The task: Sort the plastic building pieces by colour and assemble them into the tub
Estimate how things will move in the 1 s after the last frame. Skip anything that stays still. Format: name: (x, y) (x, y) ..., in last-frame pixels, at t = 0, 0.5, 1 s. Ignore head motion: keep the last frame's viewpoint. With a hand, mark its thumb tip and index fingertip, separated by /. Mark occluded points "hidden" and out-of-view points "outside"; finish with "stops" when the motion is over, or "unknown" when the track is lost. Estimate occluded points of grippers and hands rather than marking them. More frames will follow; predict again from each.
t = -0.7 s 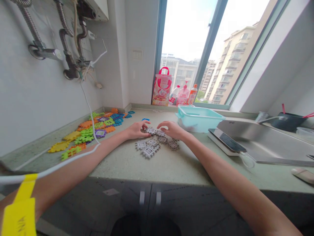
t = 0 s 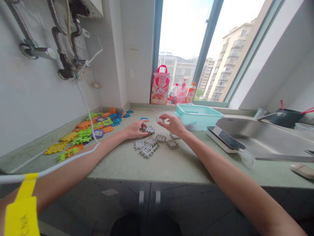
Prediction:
stack of grey building pieces: (150, 130) (152, 131) (162, 119)
left hand: (149, 135)/(149, 122) (145, 136)/(151, 121) (141, 126)/(143, 118)
right hand: (157, 123)/(158, 120) (151, 135)/(149, 129) (163, 123)/(162, 116)

